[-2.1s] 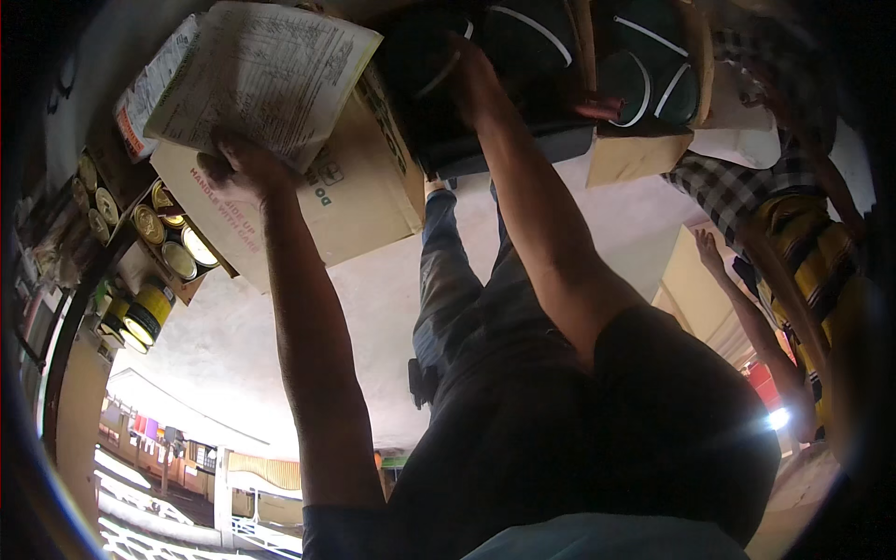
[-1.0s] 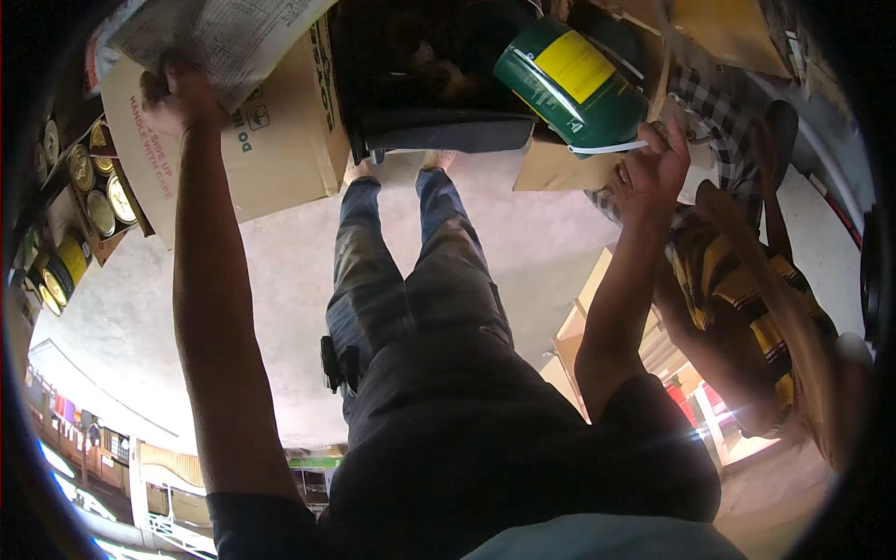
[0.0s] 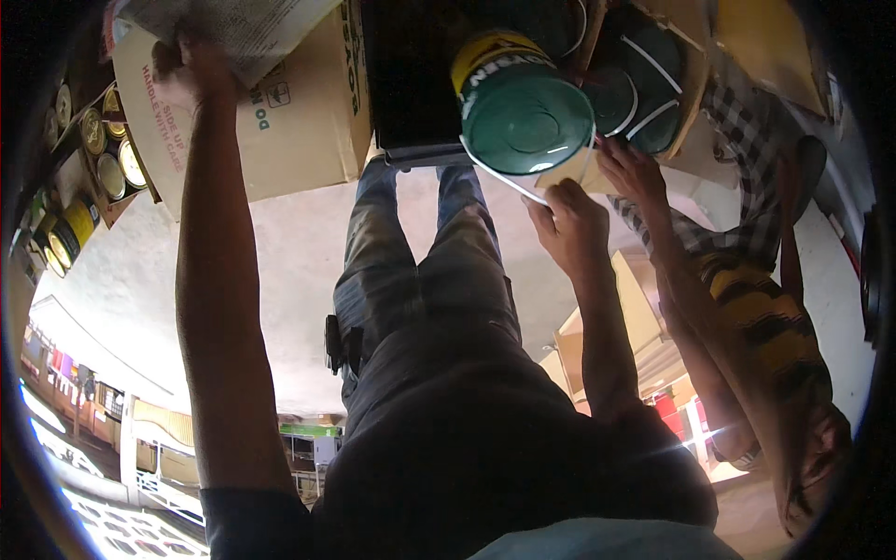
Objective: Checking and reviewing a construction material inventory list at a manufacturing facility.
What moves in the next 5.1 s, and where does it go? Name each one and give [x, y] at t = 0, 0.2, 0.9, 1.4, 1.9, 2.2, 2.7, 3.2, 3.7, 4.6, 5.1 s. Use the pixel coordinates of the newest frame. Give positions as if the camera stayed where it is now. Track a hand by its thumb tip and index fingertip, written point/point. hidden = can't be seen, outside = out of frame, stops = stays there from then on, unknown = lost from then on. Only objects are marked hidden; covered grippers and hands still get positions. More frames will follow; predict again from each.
green and yellow Boysen paint can: [519, 102] [537, 89] [512, 103] [509, 117] [527, 126] [537, 119] [540, 101] [575, 66] [570, 10] [583, 7] [583, 7]
white invoice sheets: [245, 21] [229, 7] [159, 37] [131, 69] [141, 76] [164, 71] [216, 18] outside outside outside [561, 267]
left hand: [187, 23]/[192, 29] [176, 28]/[179, 34] [102, 98]/[94, 91] [85, 127]/[77, 129] [83, 133]/[78, 126] [101, 133]/[74, 115] [138, 54]/[137, 51] [180, 8]/[180, 15] [183, 9]/[182, 15] outside [509, 233]/[520, 217]
right hand: [535, 202]/[551, 202] [532, 204]/[554, 206] [498, 244]/[528, 252] [498, 257]/[524, 262] [507, 260]/[529, 262] [526, 250]/[543, 255] [536, 226]/[558, 239] [628, 111]/[637, 123] [630, 32]/[643, 32] [492, 258]/[505, 246] [565, 279]/[562, 253]

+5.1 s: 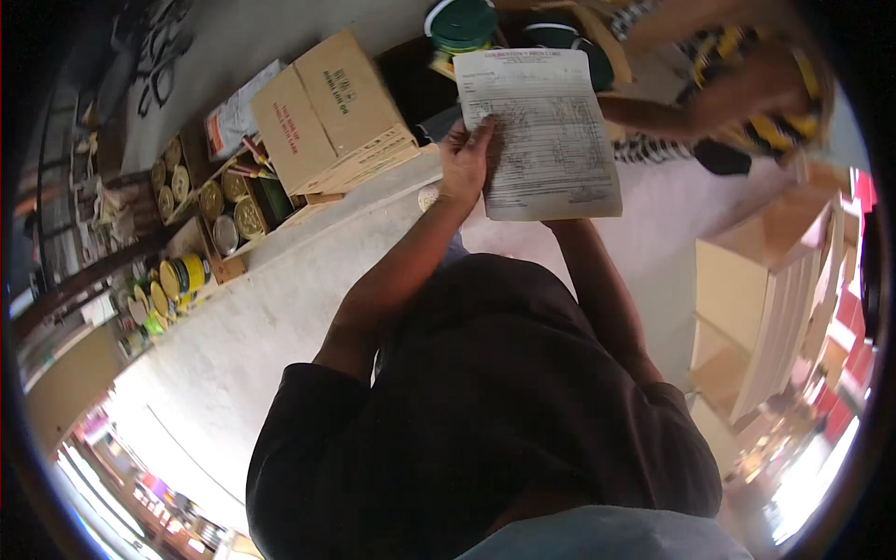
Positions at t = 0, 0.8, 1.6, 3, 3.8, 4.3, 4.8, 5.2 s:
white invoice sheets: [539, 134] [602, 229] hidden [479, 148] [590, 204] [681, 269] [728, 236] [710, 201]
orange and yellow pen: hidden [645, 310] [614, 311] [590, 289] [619, 278] [670, 346] [714, 306] [705, 285]
left hand: [488, 120]/[493, 117] [591, 203]/[586, 191] [477, 156]/[476, 151] [465, 136]/[460, 134] [581, 169]/[575, 176] [693, 232]/[692, 228] [734, 204]/[735, 200] [714, 167]/[723, 165]
right hand: [563, 157]/[550, 145] [632, 297]/[633, 313] [599, 311]/[599, 325] [576, 287]/[580, 308] [611, 260]/[598, 254] [677, 320]/[670, 304] [724, 280]/[716, 268] [713, 261]/[709, 253]

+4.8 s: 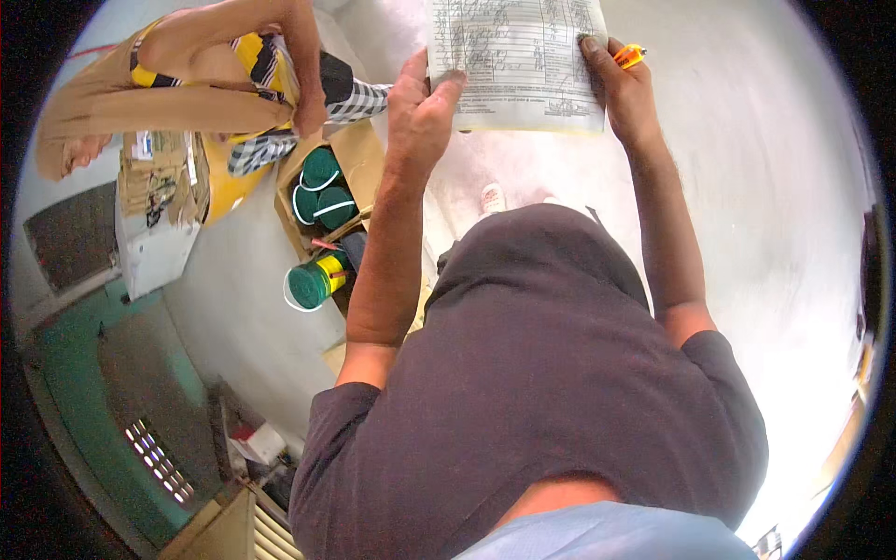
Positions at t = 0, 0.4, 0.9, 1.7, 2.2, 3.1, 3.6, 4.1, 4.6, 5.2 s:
white invoice sheets: [517, 49] [477, 62] [466, 80] [467, 91] [486, 95] [476, 55] [477, 61] [478, 58] [478, 52] [468, 34]
yellow invoice sheets: hidden hidden hidden hidden hidden [404, 50] [394, 70] [394, 53] [398, 68] hidden
orange and yellow pen: [629, 56] [599, 60] [583, 78] [569, 92] [593, 100] [575, 67] [579, 72] [583, 70] [586, 68] [565, 43]
left hand: [463, 71]/[458, 50] [427, 78]/[420, 55] [421, 90]/[417, 68] [423, 93]/[422, 69] [435, 89]/[439, 68] [413, 53]/[415, 50] [381, 38]/[400, 32] [389, 32]/[382, 8] [400, 34]/[412, 33] [387, 12]/outside
right hand: [587, 41]/[572, 43] [563, 43]/[554, 39] [549, 61]/[540, 59] [544, 69]/[535, 70] [567, 71]/[556, 73] [545, 52]/[540, 51] [546, 57]/[544, 55] [548, 53]/[545, 53] [550, 51]/[545, 49] [536, 31]/[536, 35]

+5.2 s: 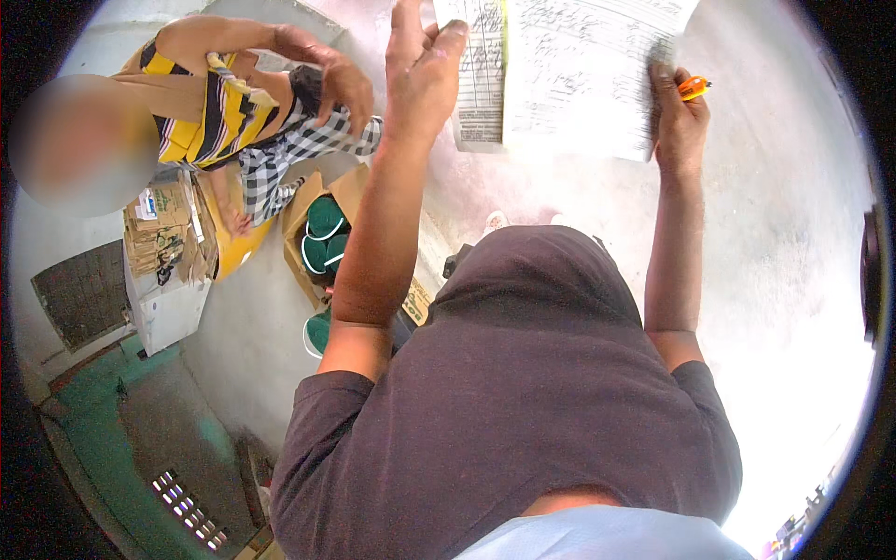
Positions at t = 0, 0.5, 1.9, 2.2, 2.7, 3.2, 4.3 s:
white invoice sheets: [581, 70] [583, 108] [569, 106] [623, 102] [581, 101] [732, 42] outside
orange and yellow pen: [692, 88] [701, 127] [692, 124] [738, 141] [706, 143] [795, 93] [813, 75]
left hand: [462, 26]/outside [348, 38]/[414, 8] [249, 60]/[342, 11] [262, 15]/outside [450, 63]/[464, 48] outside outside
right hand: [658, 69]/[648, 73] [669, 102]/[658, 99] [655, 99]/[647, 94] [703, 112]/[691, 100] [669, 115]/[651, 115] [770, 65]/[755, 56] [784, 30]/[776, 44]

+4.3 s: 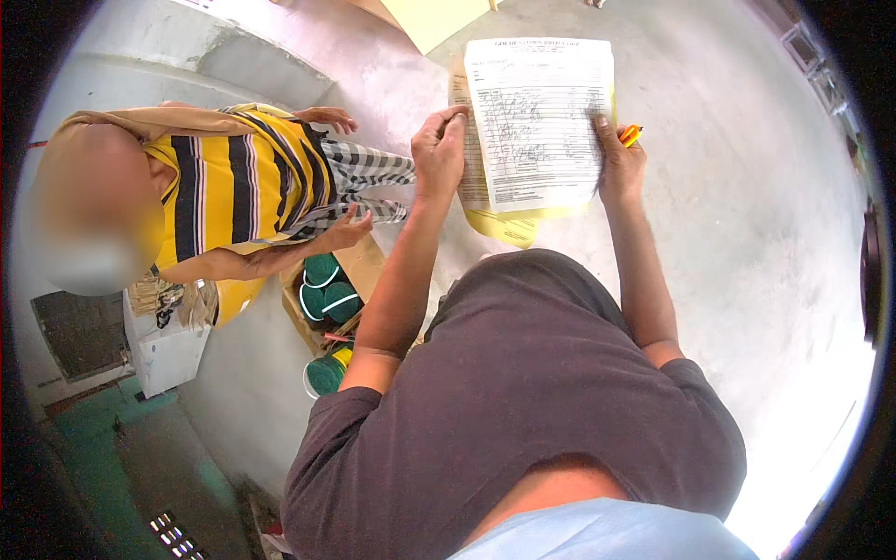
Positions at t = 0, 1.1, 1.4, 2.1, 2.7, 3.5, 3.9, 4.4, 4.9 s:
white invoice sheets: [540, 123] [455, 142] [460, 142] [471, 141] [481, 123] [359, 153] [361, 149] [344, 115] [333, 17]
yellow invoice sheets: [511, 221] [510, 98] [517, 112] [557, 101] [558, 91] [533, 101] [521, 94] [525, 83] [520, 80]
orange and yellow pen: [630, 136] [564, 115] [550, 114] [608, 95] [585, 91] [616, 111] [606, 98] [634, 89] [642, 66]
left hand: [463, 116]/[464, 111] [404, 111]/[420, 98] [408, 122]/[417, 108] [411, 127]/[416, 119] [422, 105]/[426, 99] [325, 154]/[327, 155] [312, 147]/[323, 149] [302, 146]/[308, 150] [362, 115]/[376, 121]
right hand: [600, 115]/[597, 127] [542, 105]/[524, 121] [519, 109]/[510, 123] [584, 84]/[573, 85] [556, 79]/[551, 87] [589, 96]/[589, 97] [580, 84]/[577, 84] [594, 66]/[591, 69] [600, 47]/[586, 49]

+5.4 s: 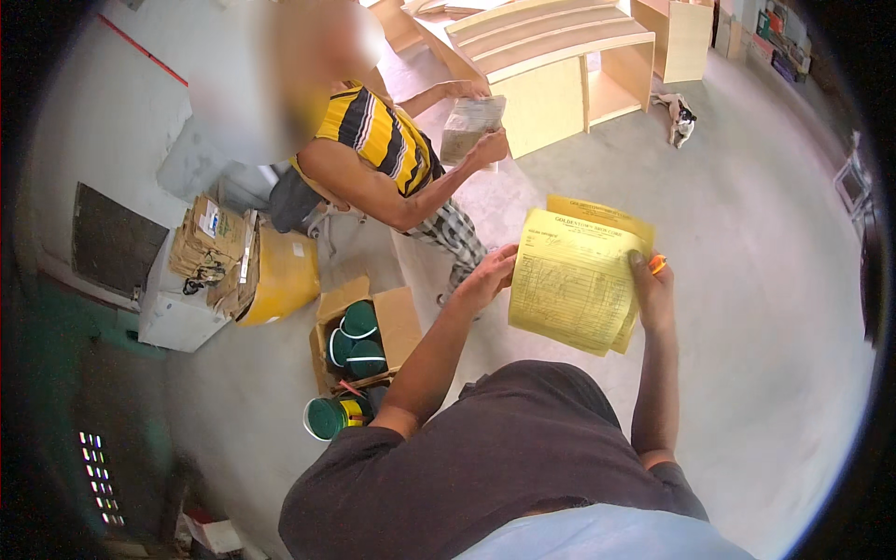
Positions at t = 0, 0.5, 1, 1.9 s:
yellow invoice sheets: [578, 277] [565, 255] [559, 252] [539, 280]
orange and yellow pen: [657, 265] [639, 239] [636, 240] [603, 281]
left hand: [520, 252]/[536, 249] [525, 241]/[529, 236] [497, 218]/[527, 222] [519, 280]/[522, 273]
right hand: [634, 252]/[625, 253] [620, 227]/[610, 229] [617, 227]/[610, 235] [585, 276]/[579, 275]

